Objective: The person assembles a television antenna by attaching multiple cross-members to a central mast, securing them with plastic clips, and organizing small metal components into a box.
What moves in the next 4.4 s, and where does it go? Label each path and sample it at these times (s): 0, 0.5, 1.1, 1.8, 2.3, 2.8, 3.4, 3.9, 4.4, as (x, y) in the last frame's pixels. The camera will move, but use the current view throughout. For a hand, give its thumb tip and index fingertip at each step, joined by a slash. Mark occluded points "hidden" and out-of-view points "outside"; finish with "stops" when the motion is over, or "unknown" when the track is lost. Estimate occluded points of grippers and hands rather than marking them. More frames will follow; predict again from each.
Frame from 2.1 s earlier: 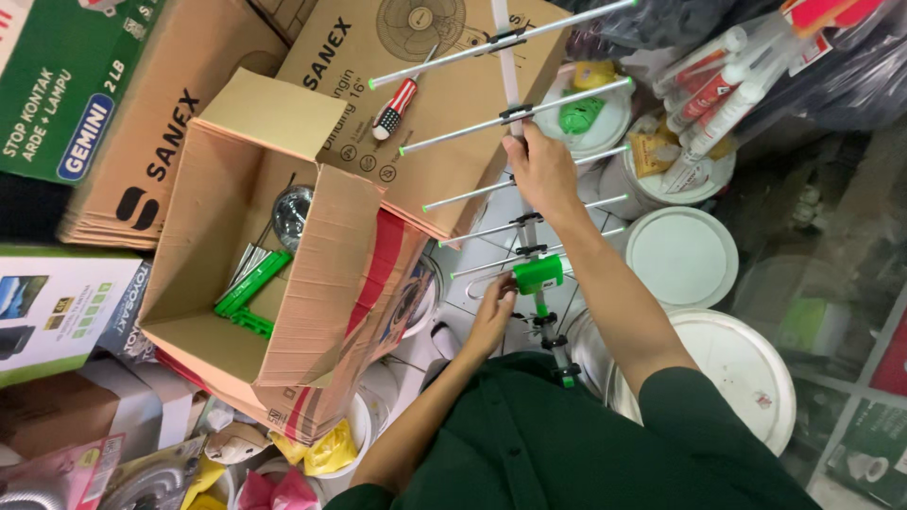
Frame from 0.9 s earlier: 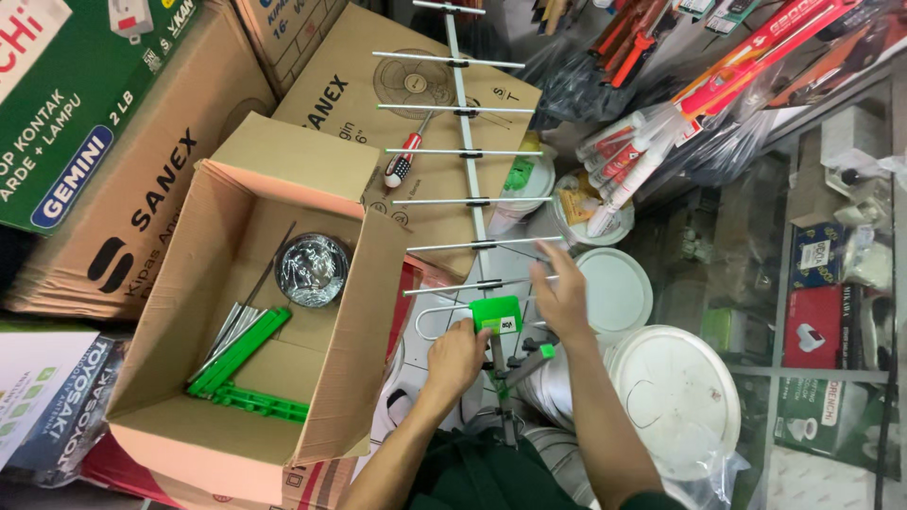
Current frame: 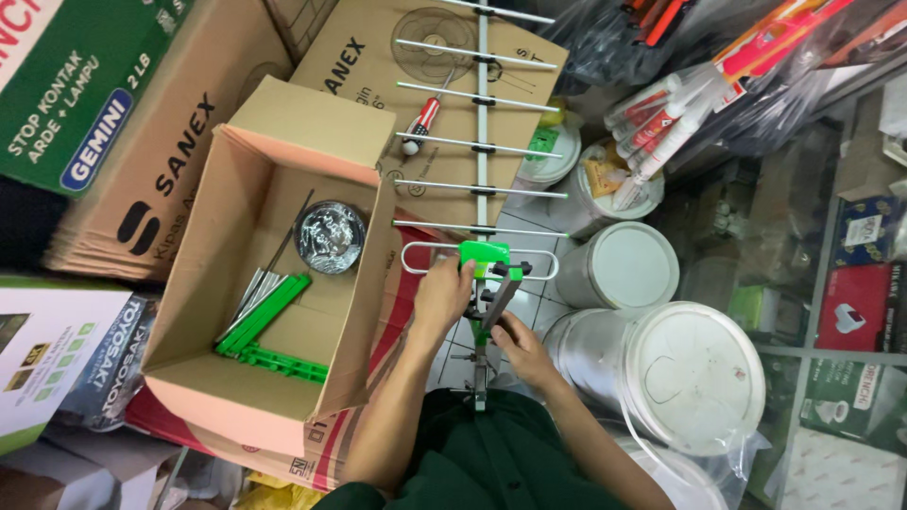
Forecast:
wide green plastic bracket strips: (264, 313) (264, 313) (264, 313) (264, 313) (264, 313) (264, 313) (264, 313) (264, 313) (235, 347)
left hand: (471, 261)/(460, 265) (476, 291)/(461, 256) (479, 300)/(463, 264) (455, 352)/(445, 312) (313, 392)/(297, 367) (180, 364)/(181, 339) (178, 358)/(173, 334) (186, 350)/(176, 333) (130, 360)/(133, 338)
right hand: (495, 329)/(488, 312) (495, 330)/(489, 314) (499, 318)/(491, 303) (592, 313)/(622, 294) (380, 390)/(370, 373) (257, 356)/(242, 350) (251, 359)/(259, 348) (269, 353)/(277, 348) (246, 337)/(239, 320)

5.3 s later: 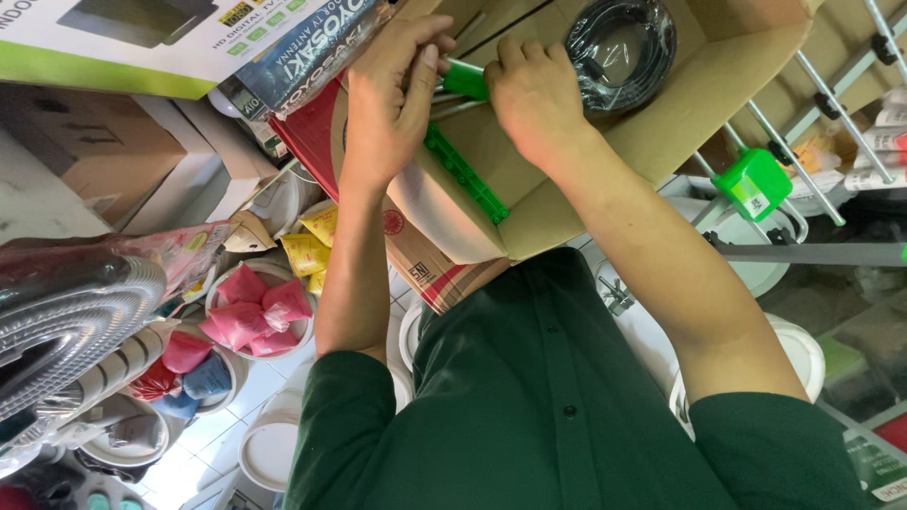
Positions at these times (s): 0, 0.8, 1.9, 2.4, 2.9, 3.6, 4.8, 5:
plastic-wrapped coil of black cable: (621, 54) (601, 61) (628, 49) (604, 37) (614, 52) (610, 64) (641, 57) (641, 57)
wide green plastic bracket strips: (471, 81) (517, 104) (517, 104) (517, 104) (517, 104) (517, 104) (527, 73) (527, 79)
narrow green plastic bracket strip: (465, 173) (465, 173) (465, 173) (465, 173) (465, 173) (465, 173) (512, 162) (469, 135)
left hand: (429, 47)/(443, 19) (451, 51)/(461, 25) (467, 67)/(473, 38) (466, 70)/(475, 40) (472, 72)/(476, 41) (466, 72)/(472, 42) (463, 69)/(474, 41) (451, 66)/(468, 36)
right hand: (507, 94)/(505, 83) outside/(624, 9) (607, 69)/(638, 54) (589, 76)/(616, 31) (597, 102)/(640, 0) (592, 20)/(597, 16) (490, 154)/(504, 142) (486, 141)/(494, 141)

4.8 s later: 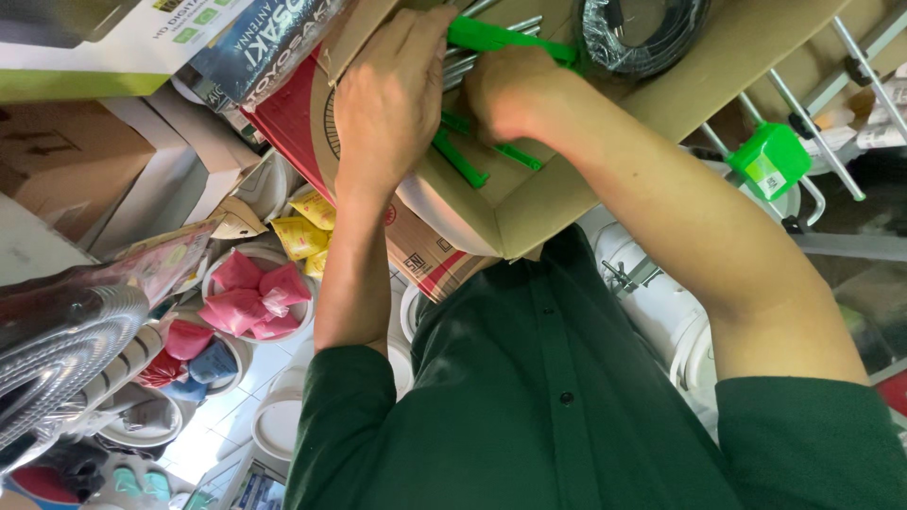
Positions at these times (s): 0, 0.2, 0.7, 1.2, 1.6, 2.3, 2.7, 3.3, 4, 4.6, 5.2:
narrow green plastic bracket strip: (499, 144) (448, 118) (489, 105) (538, 89) stops
handful of small green end caps: hidden hidden hidden hidden hidden hidden hidden hidden (540, 60) (607, 89) (651, 40)
left hand: (439, 42)/(448, 9) (425, 40)/(441, 3) (409, 27)/outside (418, 29)/outside (418, 31)/outside (409, 27)/outside (412, 31)/outside (429, 27)/outside (520, 53)/(523, 53) (568, 64)/(575, 56) (501, 7)/outside
right hand: (477, 131)/(492, 116) (473, 116)/(481, 115) (455, 99)/(451, 94) (432, 110)/(414, 97) (436, 86)/(448, 83) (409, 91)/(408, 71) (413, 97)/(408, 78) (431, 82)/(449, 79) (531, 80)/(550, 48) (736, 47)/(625, 29) outside

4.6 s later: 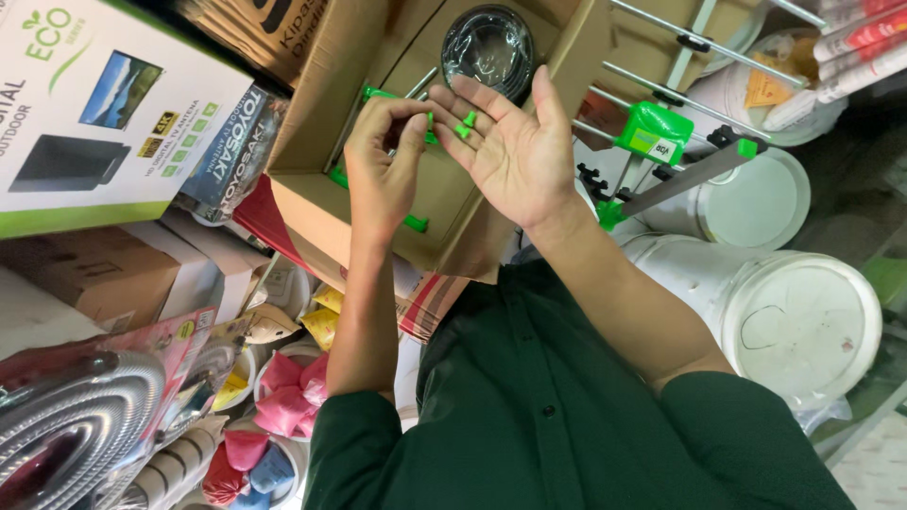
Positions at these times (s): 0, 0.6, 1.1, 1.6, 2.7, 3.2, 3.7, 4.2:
narrow green plastic bracket strip: (421, 140) (421, 140) (429, 144) (442, 123) (431, 91) stops
handful of small green end caps: (465, 126) (482, 81) hidden hidden (409, 64) (518, 98) (620, 151) hidden
left hand: (421, 117)/(424, 110) (337, 96)/(338, 69) (320, 118)/(318, 97) (318, 120)/(314, 99) (316, 121)/(310, 96) (455, 157)/(439, 92) (551, 193)/(548, 133) (656, 172)/(654, 119)
right hand: (548, 67)/(458, 80) (503, 40)/(482, 46) (430, 135)/(444, 111) (455, 113)/(458, 100) (406, 49)/(404, 69) (565, 49)/(500, 49) (652, 119)/(618, 97) (823, 88)/(826, 66)

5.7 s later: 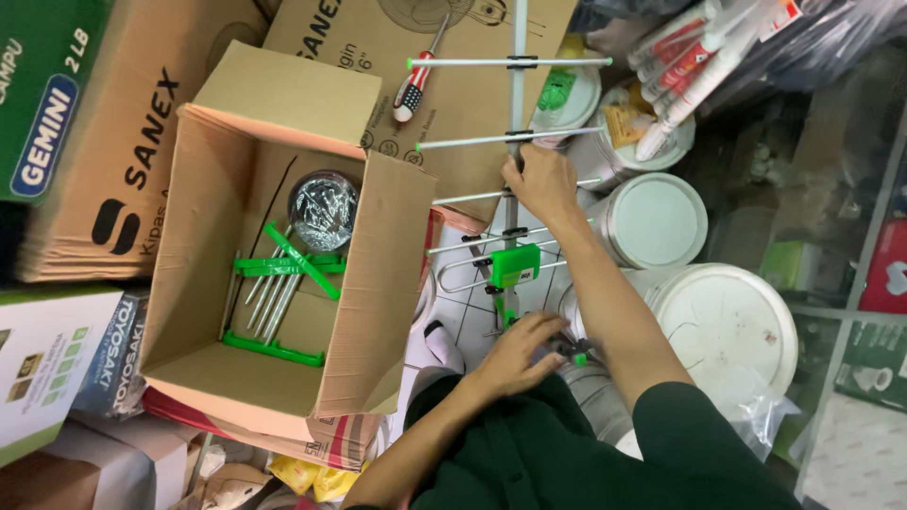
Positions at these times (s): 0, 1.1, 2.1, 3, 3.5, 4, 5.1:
TV antenna with silver rods and green junction box: (513, 184) (532, 140) (558, 102) (556, 98) (548, 104) stops
left hand: (558, 361)/(561, 321) (535, 92)/(552, 82) (542, 39)/(564, 16) (552, 79)/(573, 51) (545, 81)/(561, 56) stops
right hand: (506, 160)/(524, 167) (527, 214)/(537, 211) (631, 180)/(611, 169) outside outside outside outside

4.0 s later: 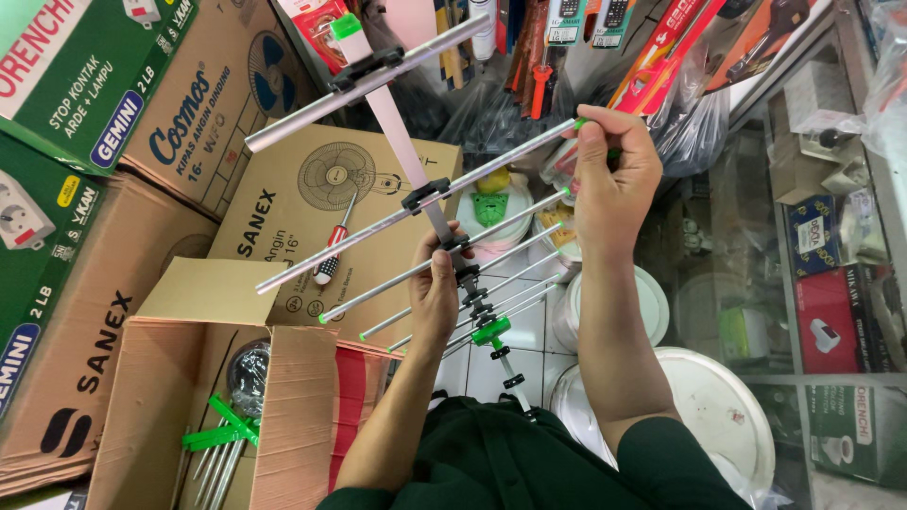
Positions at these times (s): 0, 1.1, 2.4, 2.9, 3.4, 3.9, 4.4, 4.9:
TV antenna with silver rods and green junction box: (458, 258) (460, 255) (464, 258) (467, 259) (466, 260) (471, 262) (486, 269) (484, 269)
handful of small green end caps: hidden hidden hidden hidden hidden (569, 274) (546, 299) (527, 320)
small green end cap: (580, 125) (579, 118) (585, 126) (588, 126) (582, 128) (581, 122) (611, 133) (608, 132)
left hand: (439, 252)/(455, 226) (442, 249)/(458, 224) (445, 251)/(462, 228) (447, 253)/(465, 227) (452, 249)/(466, 227) (454, 251)/(467, 228) (470, 256)/(483, 233) (472, 257)/(484, 233)
right hand: (592, 125)/(588, 116) (593, 119)/(583, 112) (597, 113)/(550, 155) (597, 117)/(550, 163) (605, 137)/(554, 149) (573, 254)/(569, 230) (547, 289)/(536, 285) (537, 300)/(522, 303)

